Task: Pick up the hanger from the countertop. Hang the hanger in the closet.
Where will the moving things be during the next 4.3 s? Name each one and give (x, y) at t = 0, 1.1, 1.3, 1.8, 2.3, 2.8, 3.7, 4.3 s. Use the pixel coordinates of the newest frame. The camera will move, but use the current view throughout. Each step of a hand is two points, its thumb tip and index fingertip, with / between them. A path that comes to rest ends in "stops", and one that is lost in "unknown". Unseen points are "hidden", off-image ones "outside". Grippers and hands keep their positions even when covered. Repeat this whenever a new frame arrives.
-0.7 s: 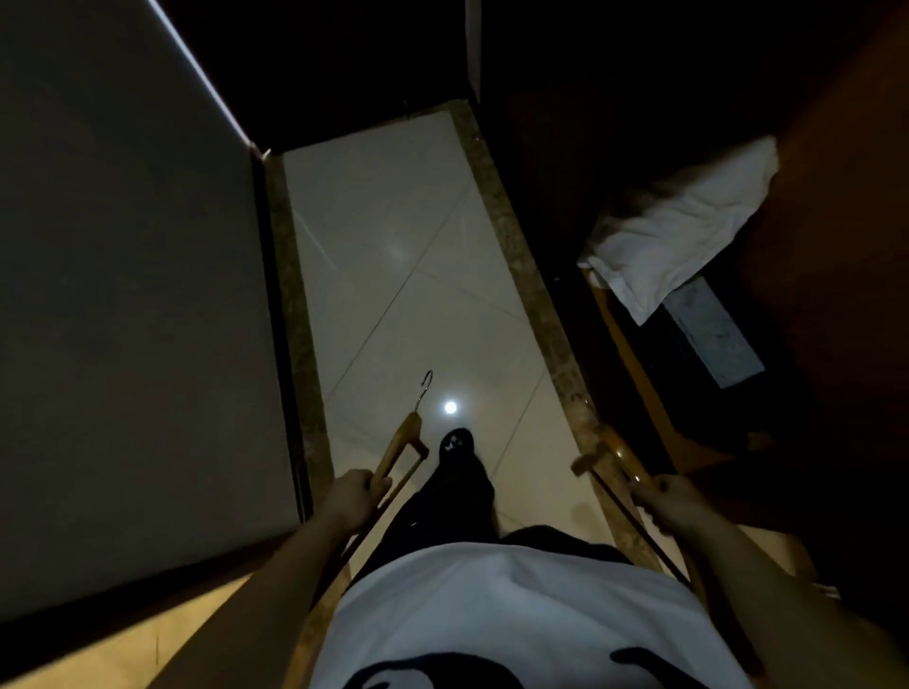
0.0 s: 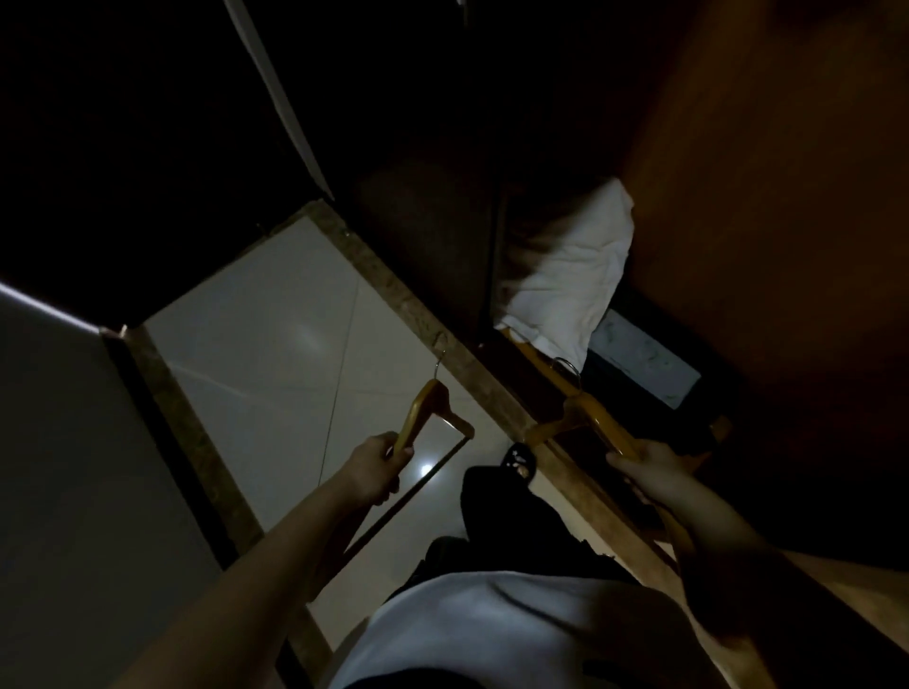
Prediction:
pale wooden hanger: (430, 399) (672, 120) (726, 45) outside hidden hidden hidden hidden
glossy amber wooden hanger: (582, 412) (827, 126) (893, 67) outside hidden hidden hidden hidden
left hand: (411, 444)/(411, 449) (615, 136)/(623, 138) (662, 73)/(650, 80) outside unknown
right hand: (608, 457)/(615, 460) (828, 171)/(852, 157) (901, 119)/outside outside unknown

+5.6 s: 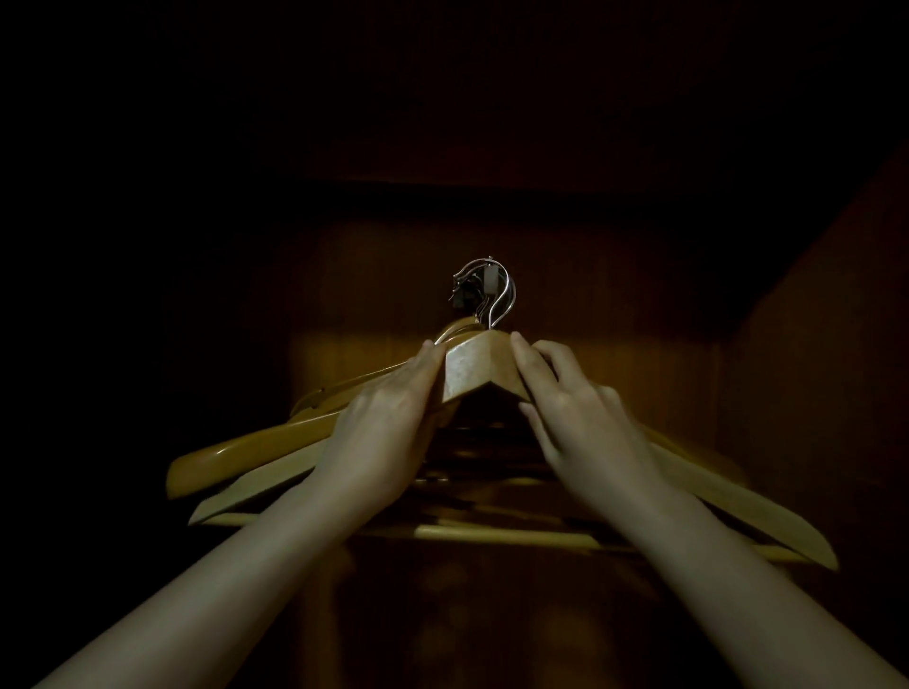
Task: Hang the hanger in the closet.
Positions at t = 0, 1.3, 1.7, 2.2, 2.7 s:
left hand: (452, 404)/(449, 324) (418, 429)/(426, 357) (414, 442)/(425, 366) (454, 408)/(433, 335) (452, 407)/(428, 343)
right hand: (516, 405)/(508, 323) (515, 415)/(515, 338) (515, 408)/(514, 335) (524, 420)/(526, 340) (525, 429)/(523, 343)

